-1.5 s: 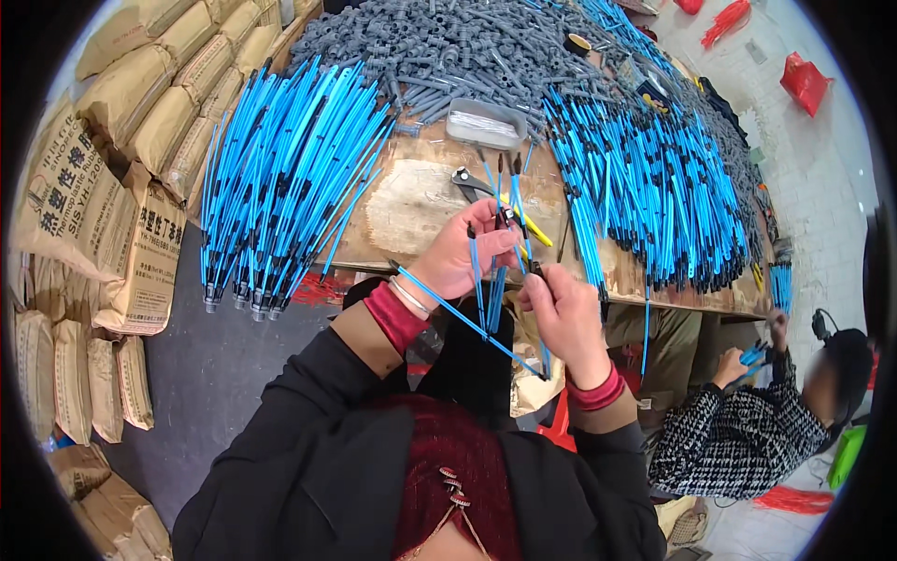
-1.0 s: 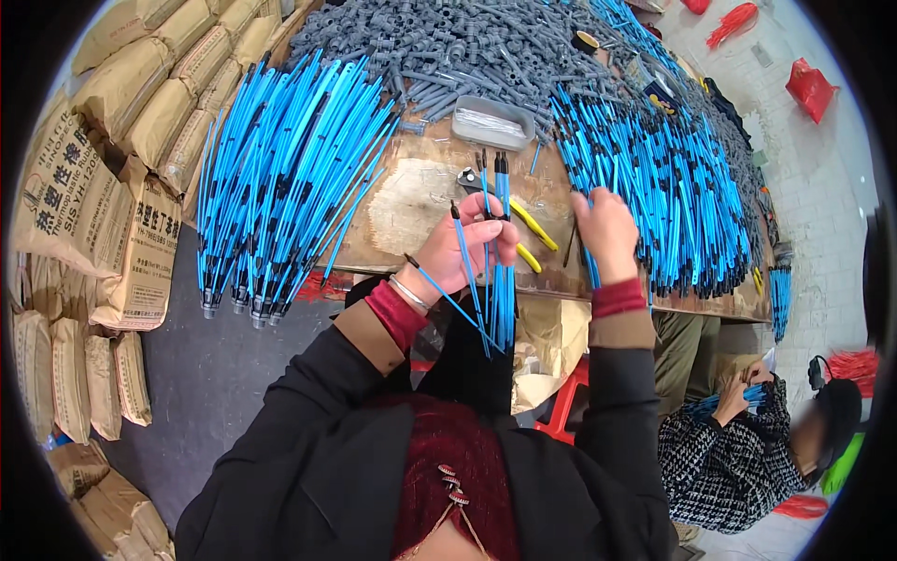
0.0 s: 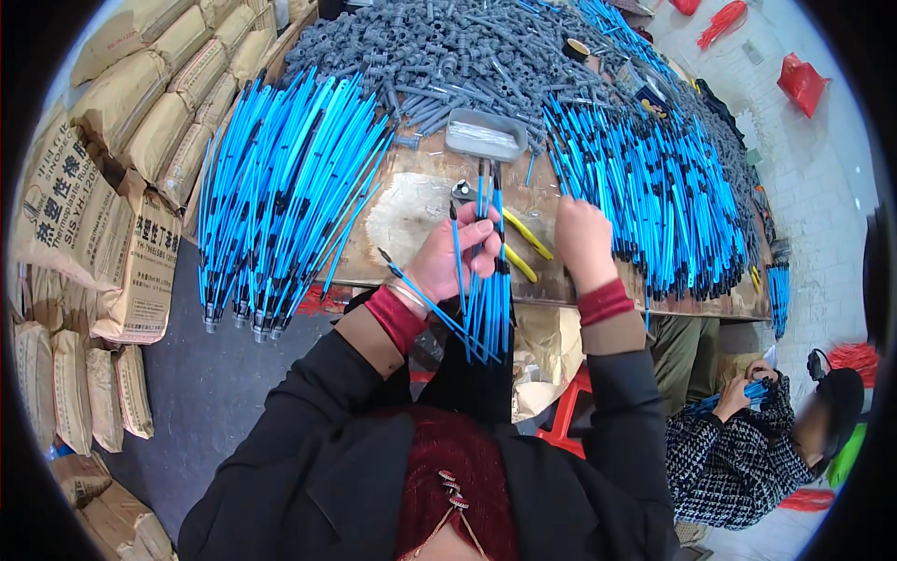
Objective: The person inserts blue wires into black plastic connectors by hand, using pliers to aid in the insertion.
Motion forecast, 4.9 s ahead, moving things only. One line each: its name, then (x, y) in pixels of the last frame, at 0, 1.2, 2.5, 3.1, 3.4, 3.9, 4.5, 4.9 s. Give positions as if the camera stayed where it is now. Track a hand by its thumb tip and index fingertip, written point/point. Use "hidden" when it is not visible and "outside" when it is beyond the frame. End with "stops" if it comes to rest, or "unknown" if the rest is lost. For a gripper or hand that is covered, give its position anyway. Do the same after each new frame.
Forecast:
bundle of blue ribs with black connectors: (488, 273) (496, 271) (493, 267) (492, 257) (497, 258) (492, 261) (499, 263) (491, 268)
blue hinged rib with black tips: (568, 210) (548, 259) hidden hidden hidden hidden hidden hidden
blue hinged rib with black tips: hidden hidden (568, 188) (568, 188) (560, 197) (639, 160) (526, 270) (510, 273)
left hand: (480, 223)/(492, 219) (495, 212)/(507, 210) (497, 224)/(501, 213) (490, 228)/(498, 213) (487, 236)/(501, 225) (482, 210)/(496, 211) (486, 216)/(505, 219) (488, 230)/(502, 223)
right hand: (562, 211)/(567, 216) (545, 263)/(548, 265) (530, 271)/(533, 271) (566, 181)/(569, 182) (559, 169)/(565, 166) (634, 179)/(639, 170) (530, 288)/(531, 288) (523, 285)/(531, 293)

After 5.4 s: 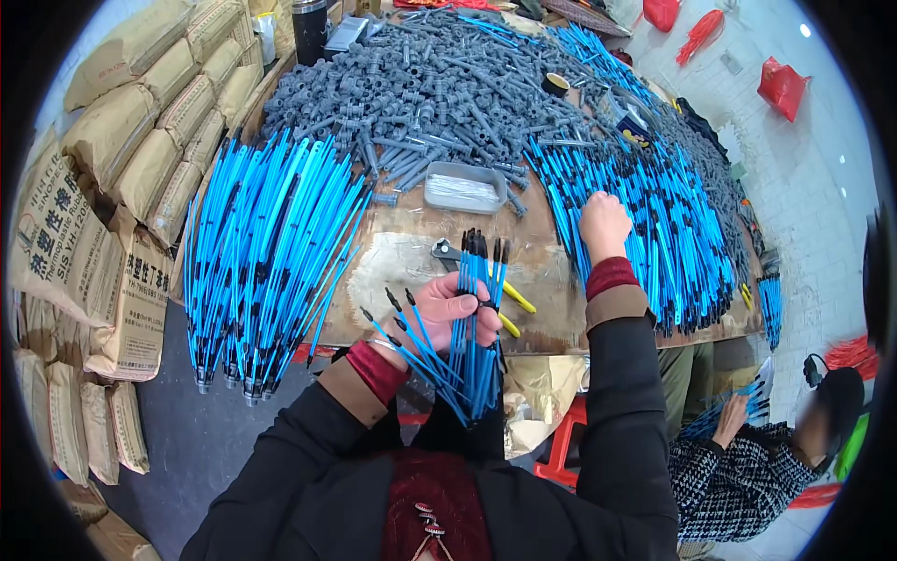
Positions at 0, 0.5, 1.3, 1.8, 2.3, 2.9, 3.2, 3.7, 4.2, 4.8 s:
bundle of blue ribs with black connectors: (475, 325) (472, 321) (476, 313) (469, 327) (472, 372) (426, 343) (419, 362) (416, 347) (414, 342) (420, 375)
blue hinged rib with black tips: (596, 217) (666, 206) (498, 316) hidden hidden hidden hidden hidden hidden hidden
blue hinged rib with black tips: hidden hidden (580, 239) (633, 189) hidden hidden hidden hidden hidden hidden
left hand: (472, 300)/(486, 292) (466, 276)/(479, 270) (469, 304)/(476, 281) (475, 295)/(486, 279) (497, 382)/(512, 361) (438, 347)/(447, 334) (438, 358)/(449, 346) (430, 347)/(439, 335) (423, 347)/(434, 339) (441, 367)/(450, 356)
right hand: (592, 200)/(601, 205) (675, 211)/(678, 209) (593, 217)/(606, 227) (634, 208)/(639, 206) (595, 220)/(597, 217) (512, 312)/(513, 293) (449, 331)/(443, 319) (485, 285)/(488, 261) (426, 433)/(412, 360) (446, 360)/(458, 336)

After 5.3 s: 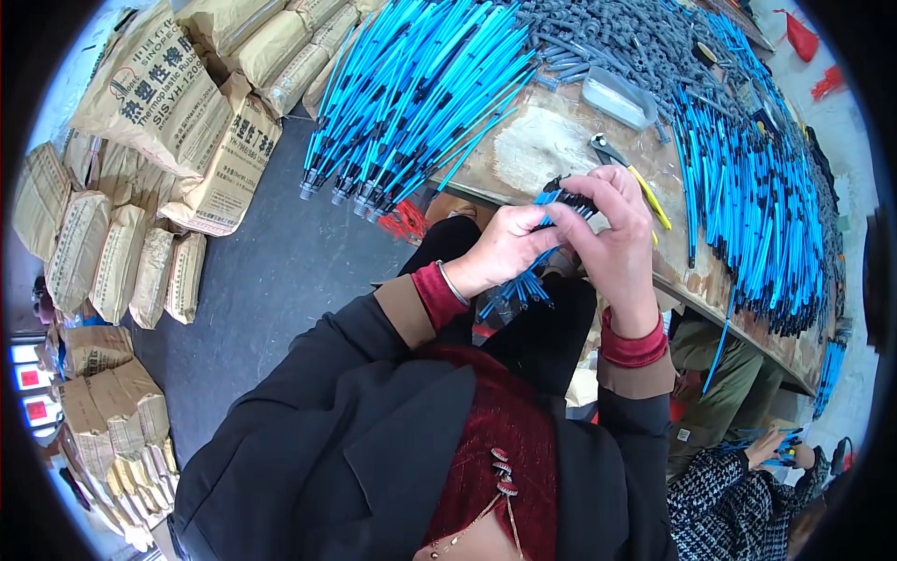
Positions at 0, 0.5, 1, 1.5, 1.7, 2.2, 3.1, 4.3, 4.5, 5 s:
bundle of blue ribs with black connectors: (549, 227) (536, 241) (542, 214) (538, 221) (543, 217) (543, 224) (548, 215) stops
left hand: (568, 235)/(574, 224) (560, 251)/(569, 244) (559, 218)/(568, 213) (556, 223)/(566, 218) (560, 220)/(568, 214) (559, 228)/(571, 218) stops
right hand: (563, 208)/(577, 188) (562, 221)/(563, 202) (623, 103)/(623, 99) (629, 100)/(630, 106) (638, 72)/(636, 74) (470, 345)/(473, 347) (628, 233)/(621, 202) (633, 219)/(626, 194) (633, 216)/(624, 192) (628, 204)/(621, 185)

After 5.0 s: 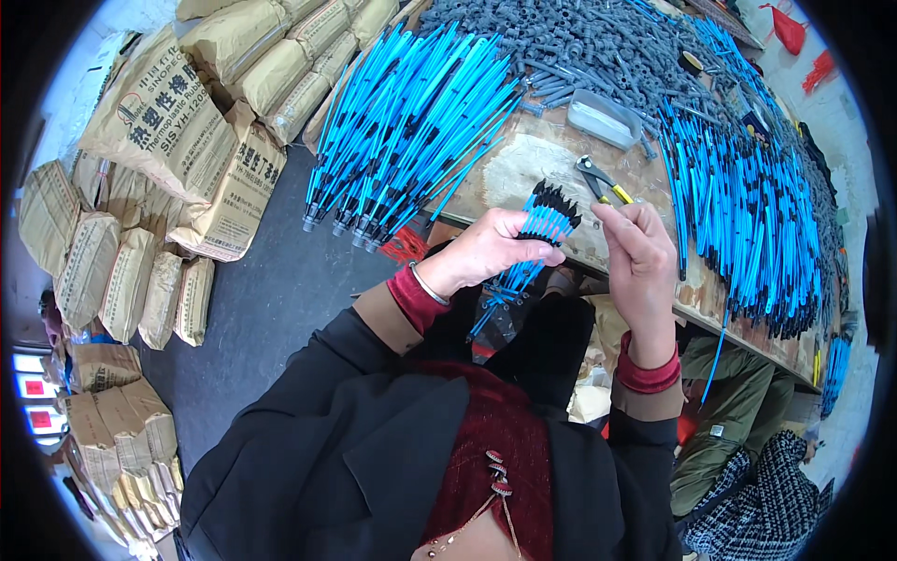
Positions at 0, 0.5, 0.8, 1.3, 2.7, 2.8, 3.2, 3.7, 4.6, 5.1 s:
right hand: (608, 224)/(600, 207) (602, 226)/(593, 208) (601, 223)/(590, 206) (606, 222)/(594, 204) (600, 224)/(589, 200) (596, 229)/(586, 204) (601, 224)/(586, 203) (592, 218)/(576, 198) (596, 227)/(576, 204) (583, 229)/(577, 185)

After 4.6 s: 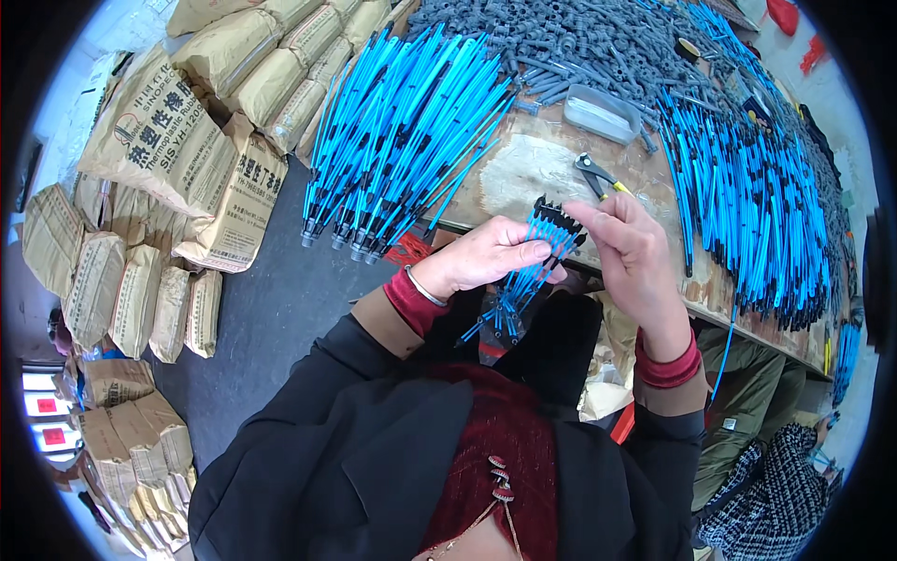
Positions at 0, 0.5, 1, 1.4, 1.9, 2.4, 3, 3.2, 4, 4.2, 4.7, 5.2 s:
bundle of blue ribs with black connectors: (541, 252) (541, 250) (537, 254) (541, 272) (539, 268) (543, 266) (542, 261) stops
thin metal wire: hidden hidden (565, 258) (565, 280) (564, 276) (569, 274) (571, 265) stops
thin metal wire: hidden hidden hidden hidden hidden hidden (627, 144) (629, 206) (610, 238) stops
left hand: (548, 246)/(565, 252) (556, 270)/(568, 260) (547, 272)/(564, 262) (550, 285)/(568, 271) (553, 283)/(568, 268) stops
right hand: (597, 230)/(574, 207) (583, 233)/(574, 188) (620, 221)/(627, 188) (619, 111)/(617, 109) (627, 115)/(624, 108) (606, 110)/(605, 105) (643, 143)/(633, 140) (637, 211)/(629, 205) (625, 261)/(625, 244) (625, 260)/(625, 243) stops

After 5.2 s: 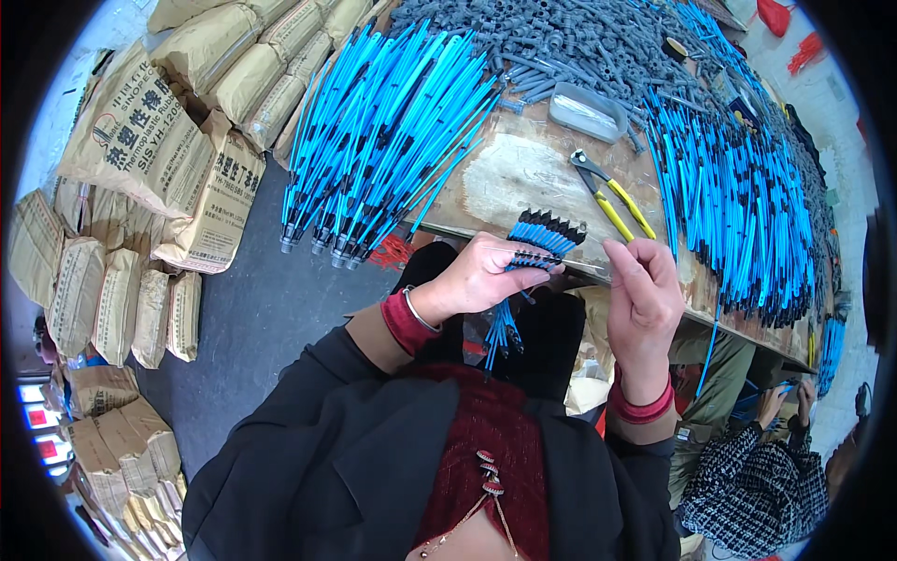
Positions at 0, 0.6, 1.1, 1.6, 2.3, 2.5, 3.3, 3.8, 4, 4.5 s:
thin metal wire: (558, 264) (557, 263) (555, 263) (556, 259) (550, 260) (551, 263) (550, 268) (546, 257) (545, 266) (531, 254)
thin metal wire: (594, 240) (590, 234) (589, 233) (580, 230) (574, 230) (578, 232) (566, 232) (564, 225) stops
right hand: (619, 266)/(611, 242) (608, 257)/(605, 236) (617, 251)/(607, 236) (601, 244)/(597, 231) (596, 249)/(592, 231) (600, 252)/(595, 228) (579, 255)/(578, 230) (583, 243)/(576, 224) (585, 252)/(575, 230) (577, 251)/(571, 226)

